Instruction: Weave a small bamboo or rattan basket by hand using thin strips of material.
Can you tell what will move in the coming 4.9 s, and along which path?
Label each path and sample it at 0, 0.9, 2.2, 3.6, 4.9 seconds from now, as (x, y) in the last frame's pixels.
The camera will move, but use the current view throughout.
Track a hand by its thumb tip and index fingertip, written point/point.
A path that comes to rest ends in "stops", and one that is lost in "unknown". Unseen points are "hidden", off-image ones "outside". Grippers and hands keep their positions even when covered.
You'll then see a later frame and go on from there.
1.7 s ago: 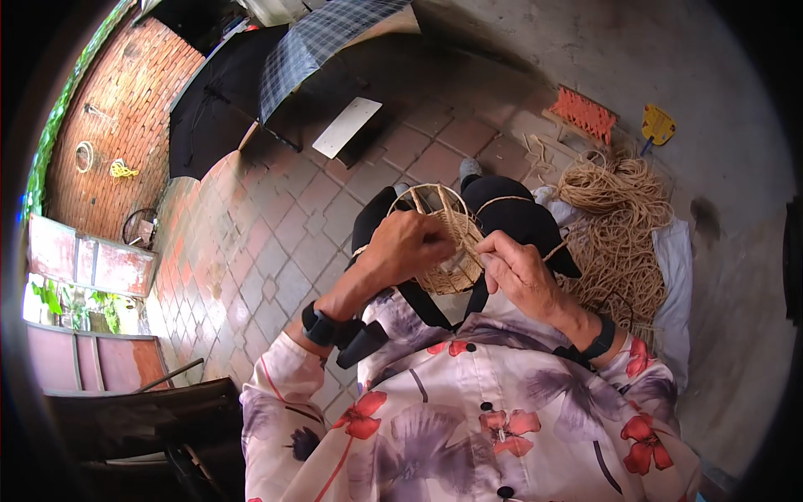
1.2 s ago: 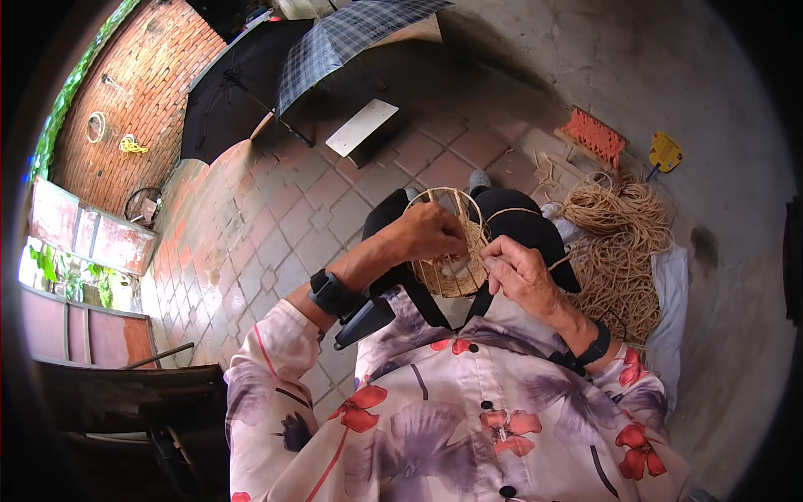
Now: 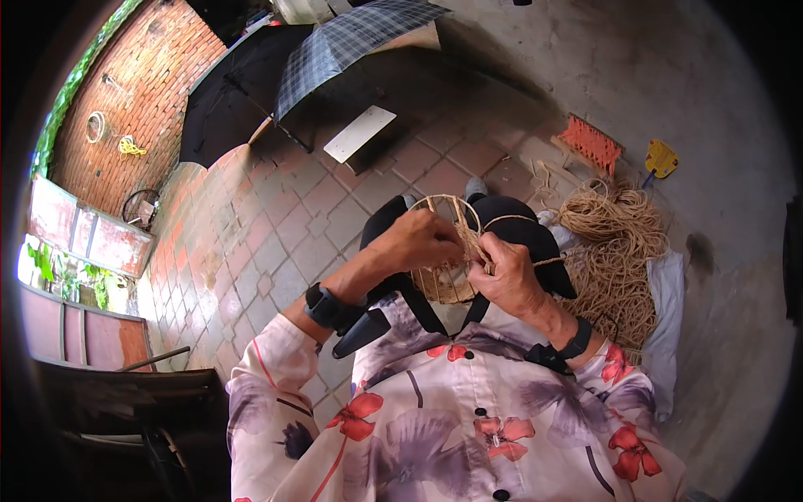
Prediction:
tan twisted weaving strand: (506, 218) (509, 218) (538, 279) (491, 259) (428, 257)
left hand: (454, 254)/(454, 248) (455, 260)/(449, 256) (456, 237)/(457, 222) (445, 252)/(454, 242) (425, 263)/(425, 259)
right hand: (475, 262)/(482, 255) (490, 265)/(489, 266) (455, 261)/(465, 283) (465, 223)/(467, 214) (459, 210)/(456, 212)

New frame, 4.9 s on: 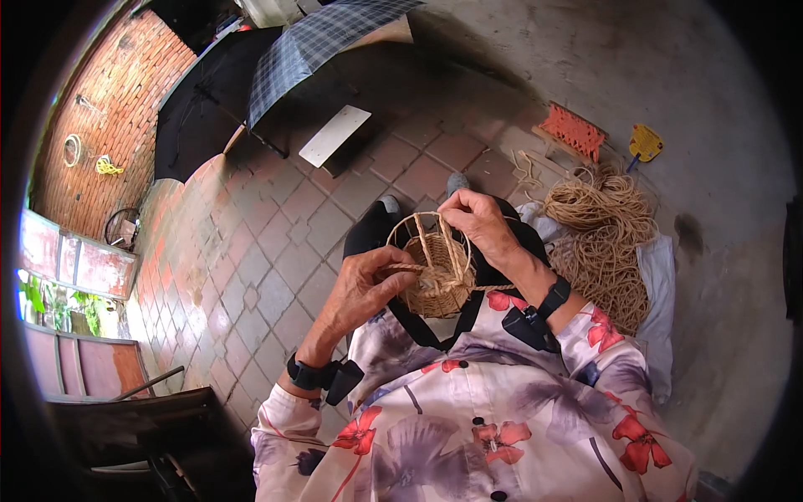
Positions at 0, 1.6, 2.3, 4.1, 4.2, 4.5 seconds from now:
tan twisted weaving strand: (414, 269) (403, 246) (420, 286) (348, 290) (339, 292) (328, 310)
left hand: (412, 275)/(411, 270) (386, 269)/(396, 257) (418, 294)/(413, 287) (271, 299)/(270, 298) (249, 303)/(249, 303) (225, 336)/(221, 322)
right hand: (443, 214)/(440, 216) (442, 299)/(425, 284) (439, 290)/(439, 284) (499, 298)/(503, 293) stops

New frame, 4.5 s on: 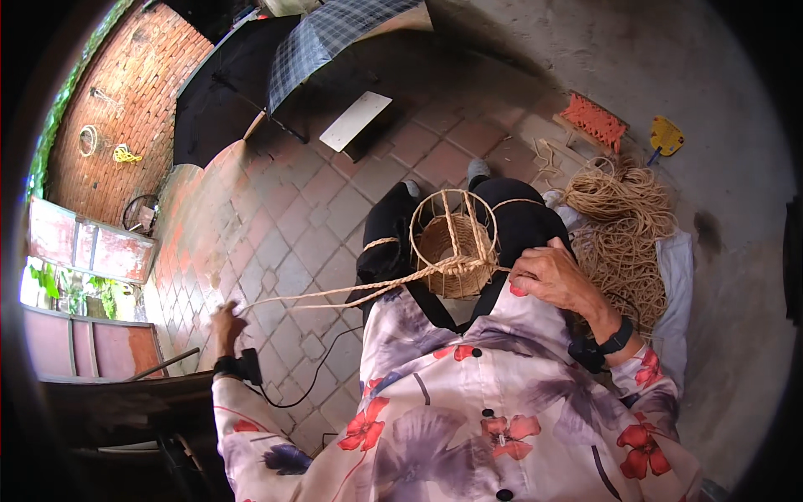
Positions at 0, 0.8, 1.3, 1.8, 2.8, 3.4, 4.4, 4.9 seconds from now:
tan twisted weaving strand: (345, 291) (360, 288) (430, 277) (426, 278) (432, 252) (393, 166) (431, 215) (393, 213)
left hand: (241, 315)/(238, 301) (278, 303)/(280, 286) (417, 289)/(415, 279) (410, 287)/(409, 284) (420, 265)/(419, 257) (414, 203)/(421, 205) (429, 200)/(431, 207) (423, 280)/(425, 275)
right hand: (519, 285)/(519, 281) (531, 257)/(529, 253) (493, 263)/(476, 251) (494, 255)/(487, 251) (454, 261)/(447, 249) (412, 176)/(419, 182) (437, 220)/(443, 207) (448, 241)/(452, 237)

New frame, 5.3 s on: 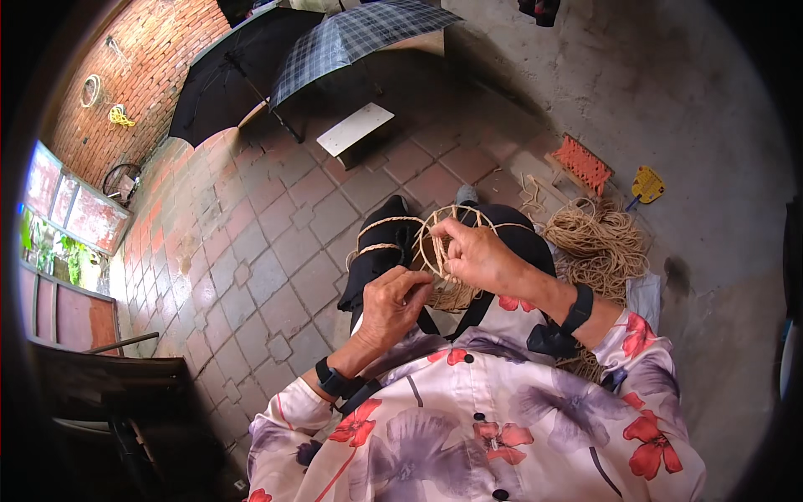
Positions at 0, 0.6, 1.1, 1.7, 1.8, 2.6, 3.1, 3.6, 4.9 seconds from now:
tan twisted weaving strand: (401, 218) (408, 218) (361, 303) (410, 341) (417, 348) (398, 265) (422, 219) (404, 246) (498, 267)
left hand: (426, 288)/(428, 279) (430, 293)/(425, 286) (298, 293)/(296, 282) (393, 314)/(385, 298) (420, 332)/(416, 320) (420, 310)/(420, 301) (437, 274)/(430, 271) (437, 275)/(438, 269) (475, 271)/(474, 267)
right hand: (448, 258)/(435, 232) (453, 253)/(440, 232) (436, 328)/(437, 320) (443, 334)/(437, 329) (444, 334)/(441, 331) (481, 267)/(471, 282) (489, 225)/(482, 224) (448, 236)/(447, 225) (514, 267)/(519, 268)

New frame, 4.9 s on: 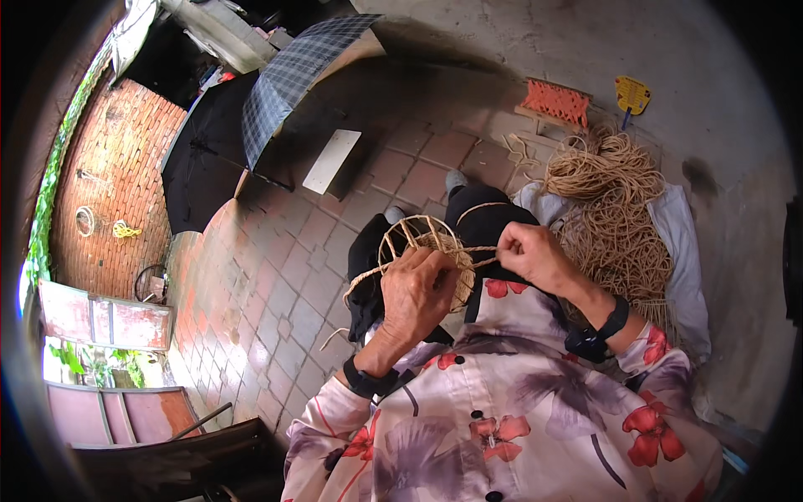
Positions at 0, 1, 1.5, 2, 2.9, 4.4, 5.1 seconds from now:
tan twisted weaving strand: (479, 256) (462, 260) (509, 261) (481, 272) (458, 259) (403, 274) (390, 295)
left hand: (451, 273)/(447, 270) (449, 268)/(439, 264) (446, 267)/(439, 263) (443, 269)/(442, 254) (430, 251)/(450, 215) (398, 310)/(402, 288) (380, 306)/(369, 309)
right hand: (496, 251)/(502, 248) (481, 260)/(485, 252) (555, 223)/(554, 212) (487, 280)/(492, 268) (462, 270)/(469, 263) (432, 299)/(426, 280) (434, 300)/(426, 278)

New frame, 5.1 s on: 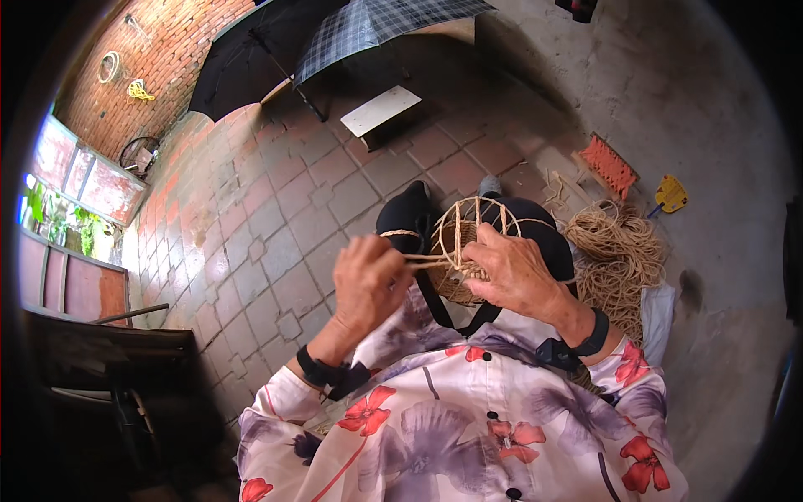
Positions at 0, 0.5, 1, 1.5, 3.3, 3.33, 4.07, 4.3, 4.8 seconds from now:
tan twisted weaving strand: (424, 261) (322, 283) (428, 265) (448, 221) (535, 236) (536, 231) (507, 228) (499, 230) (504, 254)
left hand: (408, 268)/(396, 267) (188, 296)/(179, 306) (409, 274)/(403, 269) (410, 251)/(403, 245) (486, 274)/(505, 254) (485, 273)/(505, 254) (486, 269)/(491, 258) (488, 270)/(492, 258) (489, 277)/(496, 255)
right hand: (471, 284)/(472, 261) (550, 230)/(550, 215) (526, 236)/(525, 232) (512, 228)/(501, 244) (555, 238)/(553, 238) (558, 231)/(554, 231) (498, 279)/(493, 260) (488, 278)/(489, 260) (513, 274)/(516, 269)

